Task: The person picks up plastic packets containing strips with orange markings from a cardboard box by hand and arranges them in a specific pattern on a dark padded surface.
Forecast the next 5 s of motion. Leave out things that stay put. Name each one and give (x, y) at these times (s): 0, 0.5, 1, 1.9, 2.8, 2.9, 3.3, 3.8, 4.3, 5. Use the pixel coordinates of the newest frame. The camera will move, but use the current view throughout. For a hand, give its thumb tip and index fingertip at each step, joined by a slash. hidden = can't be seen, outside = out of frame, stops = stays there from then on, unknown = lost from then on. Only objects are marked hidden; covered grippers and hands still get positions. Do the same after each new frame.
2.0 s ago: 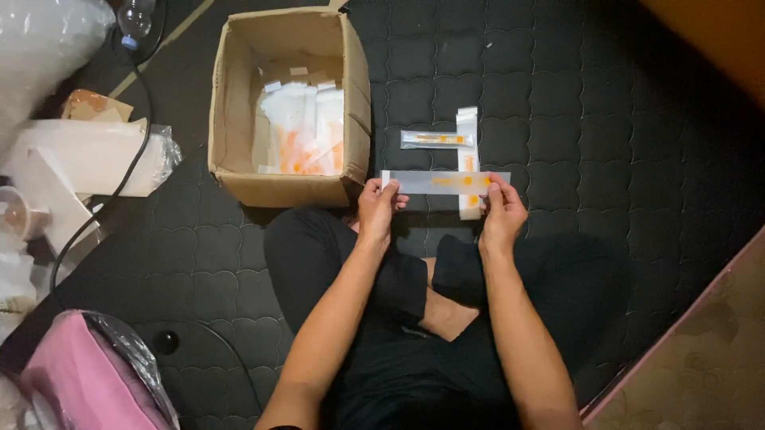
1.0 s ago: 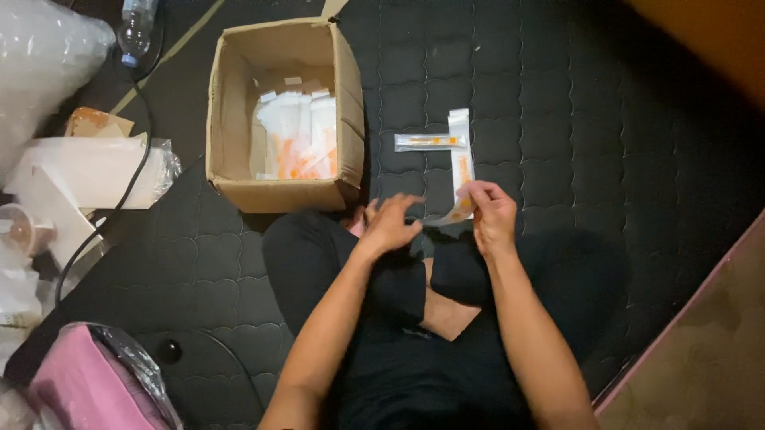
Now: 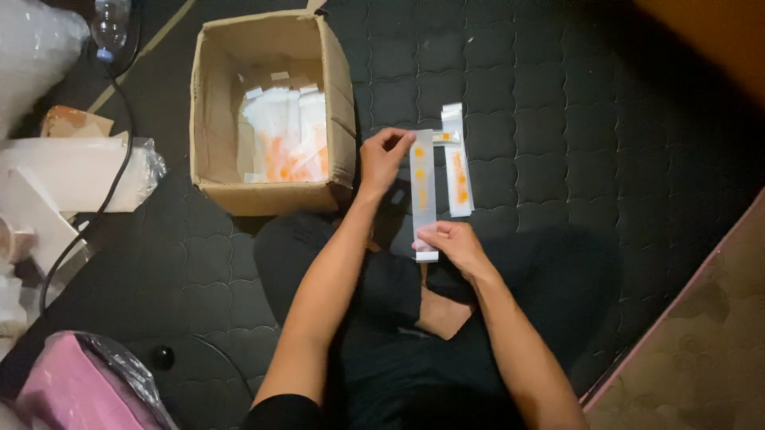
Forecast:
long translucent packet with orange print: (423, 195) (423, 197) (425, 196) (470, 210) (441, 191) (441, 191) (440, 190) (447, 195) (433, 231) (417, 200)
left hand: (413, 135)/(412, 134) (413, 135)/(411, 134) (413, 136)/(412, 134) (437, 217)/(439, 218) (380, 195)/(382, 200) (379, 196)/(382, 200) (376, 191)/(377, 194) (384, 198)/(384, 198) (435, 216)/(442, 202) (425, 134)/(420, 145)
right hand: (416, 235)/(415, 230) (417, 237)/(415, 231) (421, 236)/(418, 230) (440, 204)/(444, 212) (487, 189)/(485, 196) (487, 189)/(485, 196) (485, 191)/(483, 196) (484, 190)/(489, 192) (436, 216)/(437, 217) (421, 239)/(410, 240)

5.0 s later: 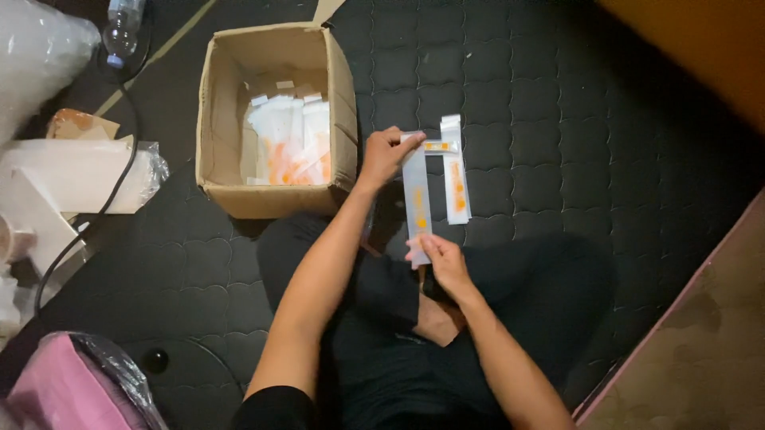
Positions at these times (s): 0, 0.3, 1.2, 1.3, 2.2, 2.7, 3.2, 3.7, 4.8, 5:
long translucent packet with orange print: (416, 199) (418, 204) (415, 199) (414, 200) (445, 202) (429, 188) (427, 198) (427, 197) (449, 193) (438, 202)
left hand: (425, 136)/(419, 147) (429, 145)/(423, 153) (425, 137)/(421, 148) (425, 137)/(421, 149) (438, 180)/(451, 168) (433, 148)/(427, 166) (427, 142)/(421, 162) (426, 144)/(420, 162) (416, 200)/(414, 200) (414, 201)/(416, 204)
right hand: (419, 239)/(408, 240) (420, 245)/(407, 251) (416, 252)/(407, 258) (417, 252)/(407, 258) (477, 164)/(441, 171) (447, 186)/(422, 193) (446, 226)/(422, 236) (444, 227)/(422, 238) (431, 195)/(421, 208) (416, 192)/(413, 187)

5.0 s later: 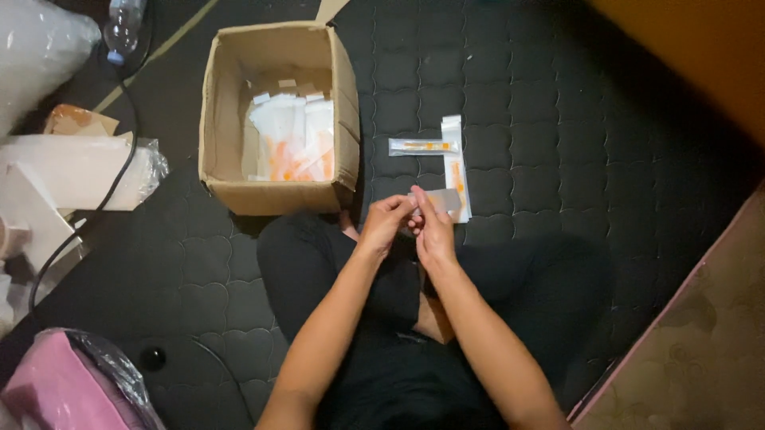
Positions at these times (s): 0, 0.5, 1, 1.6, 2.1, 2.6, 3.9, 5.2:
long translucent packet with orange print: (440, 203) (451, 196) (440, 200) (440, 200) (436, 209) (430, 221) (406, 187) (421, 213)
left hand: (417, 202)/(418, 205) (393, 194)/(396, 196) (385, 195)/(387, 201) (387, 194)/(388, 199) (398, 230)/(392, 212) (436, 205)/(445, 215) (426, 147)/(436, 161) (430, 151)/(433, 160)
right hand: (418, 193)/(415, 188) (475, 184)/(464, 183) (481, 188)/(474, 188) (483, 189)/(476, 188) (465, 196)/(463, 199) (430, 222)/(429, 223) (416, 245)/(420, 233) (417, 265)/(413, 260)

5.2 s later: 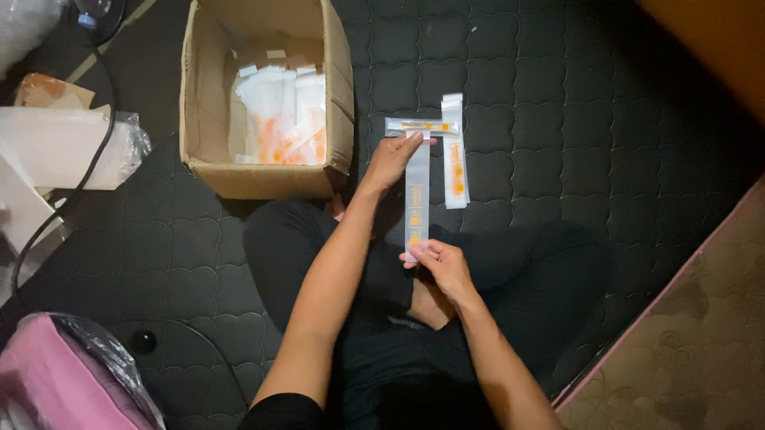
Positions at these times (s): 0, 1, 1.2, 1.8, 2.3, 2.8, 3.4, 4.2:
long translucent packet with orange print: (417, 197) (444, 192) (439, 190) (414, 190) (416, 195) (418, 196) (449, 189) (429, 176)
left hand: (428, 131)/(431, 140) (433, 212)/(435, 214) (429, 152)/(440, 156) (423, 132)/(425, 143) (426, 134)/(427, 146) (425, 135)/(428, 146) (384, 176)/(384, 173) (364, 172)/(367, 169)
right hand: (412, 250)/(408, 244) (487, 157)/(439, 158) (454, 155)/(428, 158) (423, 217)/(402, 222) (427, 233)/(408, 235) (429, 234)/(409, 237) (493, 197)/(529, 179) (457, 167)/(446, 168)

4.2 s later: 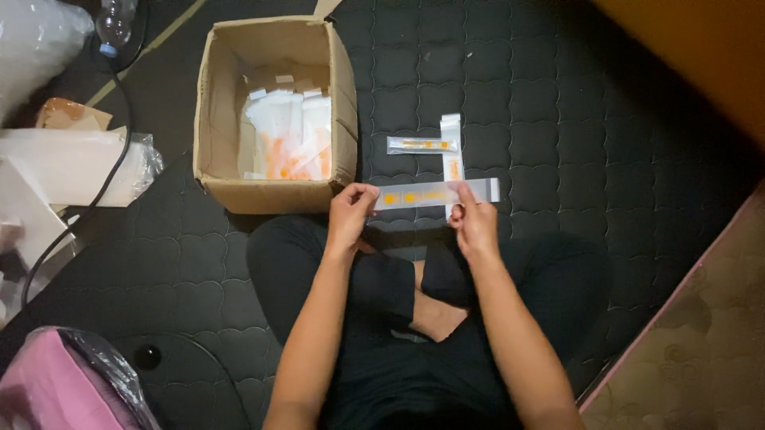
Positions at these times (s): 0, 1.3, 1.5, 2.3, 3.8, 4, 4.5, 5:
long translucent packet with orange print: (434, 193) (451, 193) (452, 196) (419, 206) (448, 179) (458, 172) stops
short clear packet with orange-marked strips: (422, 146) (422, 146) (422, 146) (422, 146) hidden (420, 150) (416, 155) (417, 129)
left hand: (372, 190)/(375, 187) (394, 212)/(394, 210) (413, 236)/(408, 216) (418, 153)/(417, 164) (438, 132)/(435, 140) (415, 159)/(414, 136) (405, 156)/(407, 145) (398, 152)/(396, 142)
right hand: (461, 184)/(451, 186) (485, 173)/(480, 172) (466, 174)/(454, 176) (412, 259)/(410, 255) (447, 176)/(447, 166) (466, 166)/(466, 153) (463, 173)/(464, 163) (456, 173)/(467, 169)

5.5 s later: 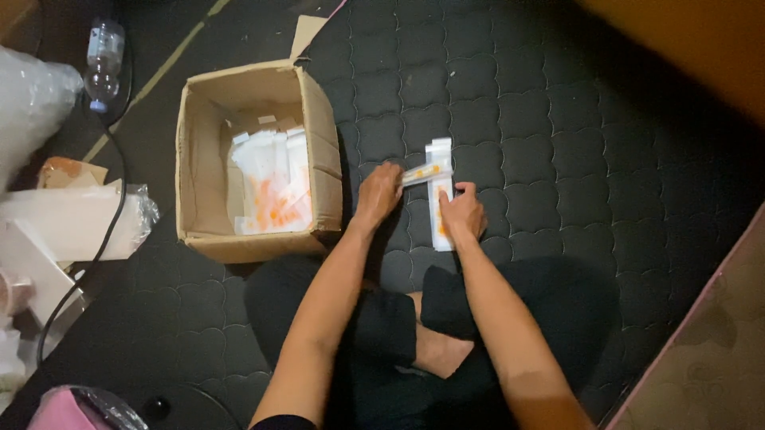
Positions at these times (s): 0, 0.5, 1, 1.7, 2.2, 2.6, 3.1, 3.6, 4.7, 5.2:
long translucent packet with orange print: hidden hidden hidden (299, 182) (241, 144) (375, 207) (450, 243) (416, 231) (417, 229) (417, 266)
left hand: (399, 189)/(399, 177) (335, 120)/(341, 121) (297, 183)/(299, 179) (304, 168)/(307, 169) (229, 137)/(244, 143) (361, 200)/(366, 216) (400, 230)/(397, 238) (359, 234)/(361, 235) (362, 232)/(361, 227) (413, 253)/(415, 230)
right hand: (440, 192)/(455, 189) (447, 191)/(457, 188) (450, 188)/(460, 186) (454, 186)/(460, 184) (435, 191)/(434, 183) (379, 234)/(373, 211) (399, 236)/(398, 234) (447, 223)/(447, 229) (463, 222)/(461, 225) (421, 240)/(428, 246)

